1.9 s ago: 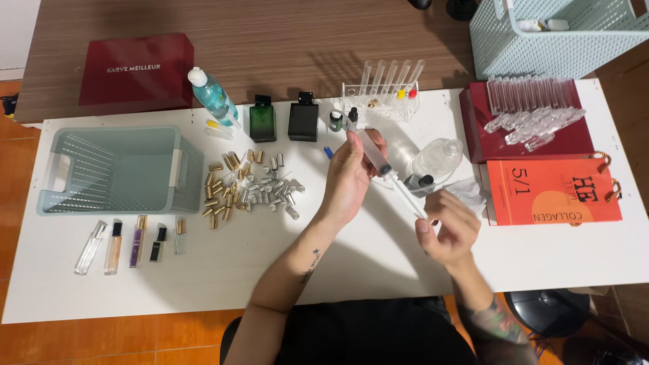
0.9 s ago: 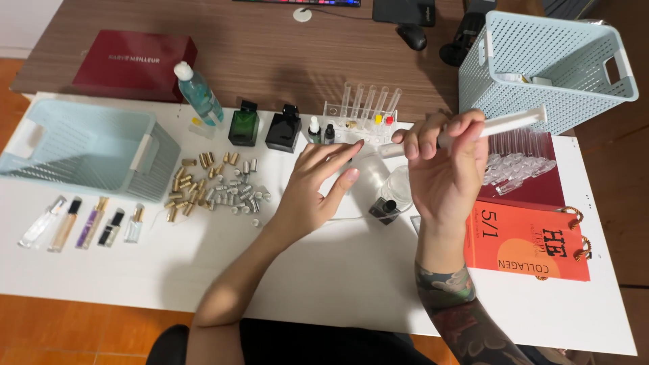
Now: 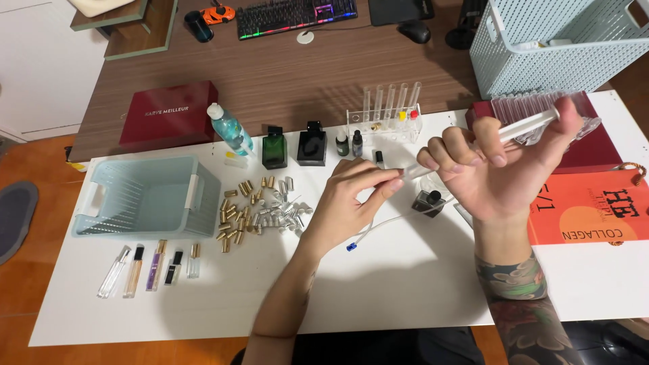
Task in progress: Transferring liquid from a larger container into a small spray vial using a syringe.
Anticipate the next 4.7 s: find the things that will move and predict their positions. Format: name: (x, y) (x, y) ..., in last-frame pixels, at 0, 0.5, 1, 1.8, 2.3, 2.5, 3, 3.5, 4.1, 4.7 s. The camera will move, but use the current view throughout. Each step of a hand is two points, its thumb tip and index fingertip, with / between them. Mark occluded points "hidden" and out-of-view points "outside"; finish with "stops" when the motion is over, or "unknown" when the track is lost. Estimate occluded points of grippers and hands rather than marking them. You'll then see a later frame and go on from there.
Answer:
clear plastic syringe: (482, 144) (468, 143) (476, 151) (491, 158) (527, 161) (455, 171) (389, 217) (389, 221) (389, 229) (385, 228)
clear flexible tube with blue clamp: (352, 246) (355, 246) (346, 249) (349, 256) (360, 268) (365, 243) (366, 212) (369, 209) (368, 213) (364, 216)
left hand: (400, 187)/(398, 175) (400, 185)/(397, 177) (404, 192)/(407, 185) (403, 201)/(413, 204) (386, 185)/(396, 190) (370, 166)/(383, 167) (323, 141)/(340, 134) (357, 208)/(355, 190) (364, 213)/(365, 210) (354, 215)/(357, 210)
right hand: (577, 110)/(506, 172) (542, 101)/(499, 163) (555, 111)/(506, 168) (571, 119)/(510, 164) (629, 148)/(553, 186) (439, 176)/(441, 172) (369, 221)/(366, 210) (380, 223)/(365, 203) (383, 227)/(368, 195) (366, 230)/(364, 214)

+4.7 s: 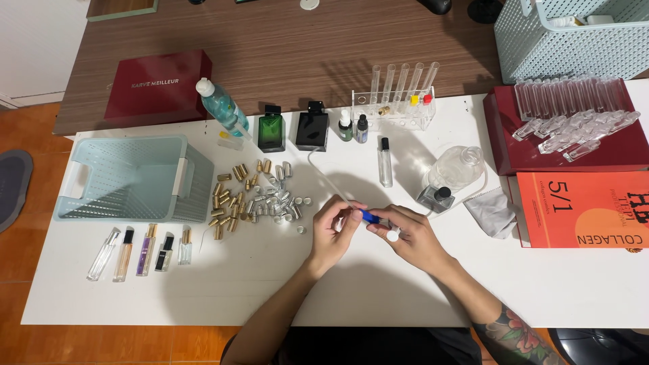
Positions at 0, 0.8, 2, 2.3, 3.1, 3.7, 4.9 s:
clear plastic syringe: (391, 231) (393, 231) (389, 233) (471, 206) outside (549, 116) hidden
clear flexible tube with blue clamp: (369, 217) (367, 216) (375, 230) (356, 211) (368, 229) (362, 228) (364, 235)
left hand: (358, 215)/(362, 209) (361, 219)/(367, 210) (368, 229)/(374, 226) (346, 205)/(351, 203) (362, 206)/(367, 213) (352, 198)/(340, 215) (318, 207)/(316, 227)
right hand: (371, 232)/(369, 215) (372, 233)/(371, 216) (364, 247)/(379, 223) (447, 209)/(461, 192) outside (613, 78)/(564, 130) unknown

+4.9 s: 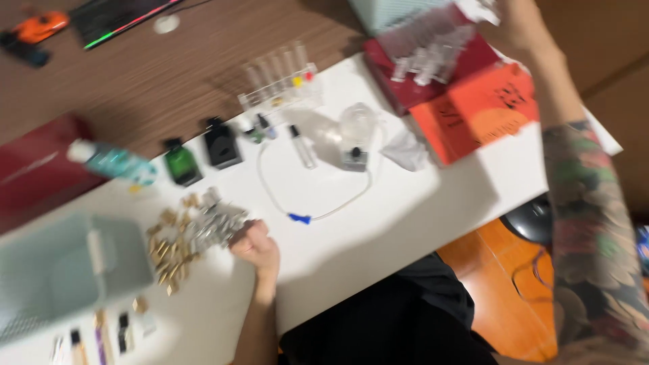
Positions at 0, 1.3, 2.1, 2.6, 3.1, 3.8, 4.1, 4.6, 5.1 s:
clear plastic syringe: hidden hidden outside (345, 155) (326, 186) (419, 99) (403, 121) (337, 106) (313, 110)
small clear glass vial: hidden outside outside (317, 145) (299, 172) (296, 179) (300, 185) (302, 176) (307, 180)
left hand: (250, 223)/(257, 242) (491, 220)/(464, 166) (462, 234)/(458, 218) (297, 217)/(254, 168) (294, 206)/(278, 174) (294, 205)/(280, 179) (299, 209)/(286, 185) (304, 199)/(292, 178) (302, 197)/(289, 178)

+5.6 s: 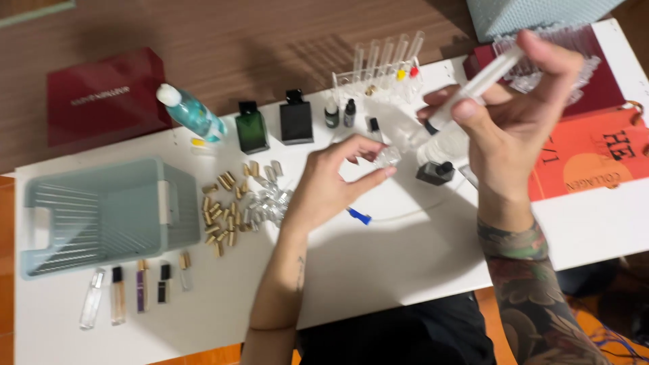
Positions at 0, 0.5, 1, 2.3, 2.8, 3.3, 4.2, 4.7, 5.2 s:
clear plastic syringe: (467, 95) (475, 100) (456, 110) (578, 114) (583, 111) (585, 110) (517, 148) (439, 185) (435, 187)
clear flexible tube with blue clamp: (359, 216) (359, 216) (359, 216) (359, 216) (359, 216) (347, 211) (400, 284) (397, 300) (407, 292)
small clear glass vial: (387, 157) (439, 197) (447, 201) (421, 194) (374, 184) (374, 201) stops
left hand: (391, 172)/(380, 152) (409, 187)/(393, 166) (409, 190)/(395, 170) (395, 182)/(384, 161) (362, 184)/(355, 171) (324, 142)/(309, 130) (362, 195)/(362, 184) (371, 199)/(372, 187) (374, 200)/(373, 190)
right hand: (459, 100)/(529, 53) (470, 104)/(526, 39) (446, 108)/(491, 62) (627, 102)/(646, 59) unknown

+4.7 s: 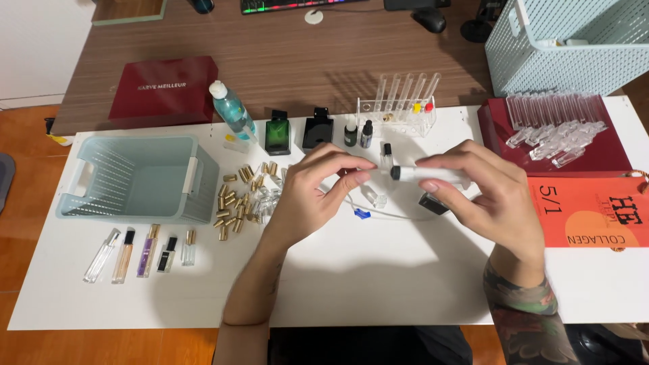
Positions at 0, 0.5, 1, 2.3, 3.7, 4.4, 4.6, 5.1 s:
clear plastic syringe: (430, 175) (426, 177) (419, 177) (549, 153) (592, 131) (553, 147) (538, 149) (488, 157)
clear flexible tube with blue clamp: (362, 213) (379, 209) (374, 204) (380, 188) (390, 153) (398, 166) (391, 163) (372, 162)
left hand: (366, 177)/(369, 165) (369, 177)/(369, 168) (364, 173)/(362, 167) (376, 177)/(381, 185) (379, 173)/(385, 137) (397, 183)/(408, 164) (392, 178)/(405, 157) (374, 212)/(364, 196)
right hand: (423, 186)/(426, 165) (419, 184)/(425, 167) (413, 186)/(417, 169) (563, 153)/(553, 154) (598, 144)/(579, 137) (556, 140)/(556, 140) (538, 140)/(543, 141) (479, 156)/(487, 142)

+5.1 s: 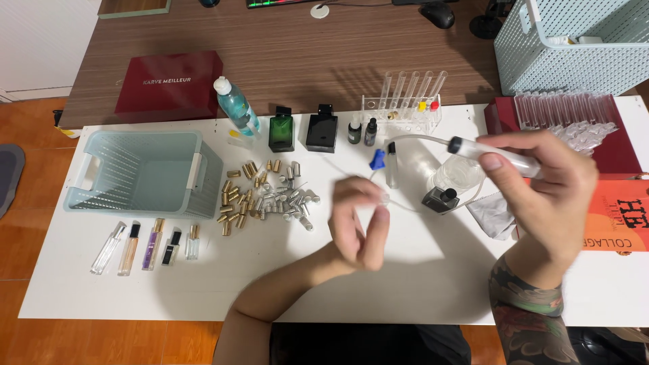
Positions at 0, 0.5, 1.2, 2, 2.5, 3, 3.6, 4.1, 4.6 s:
clear plastic syringe: (494, 157) (393, 171) (378, 176) (372, 183) (375, 182) (379, 179) (431, 179) (471, 204) (507, 143)
clear flexible tube with blue clamp: (377, 160) (325, 176) (329, 155) (339, 152) (338, 148) (333, 158) (339, 177) (355, 189) (394, 249)
left hand: (378, 211)/(367, 195) (364, 156)/(389, 155) (349, 156)/(376, 162) (342, 144)/(360, 158) (339, 140)/(359, 154) (339, 143)/(363, 150) (380, 157)/(410, 157) (411, 179)/(443, 181) (408, 183)/(409, 145)
right hand: (485, 156)/(493, 142) (405, 185)/(416, 160) (396, 197)/(394, 201) (395, 218)/(400, 220) (401, 221)/(408, 223) (407, 216)/(412, 221) (419, 211)/(443, 176) (455, 208)/(465, 192) (477, 145)/(491, 140)

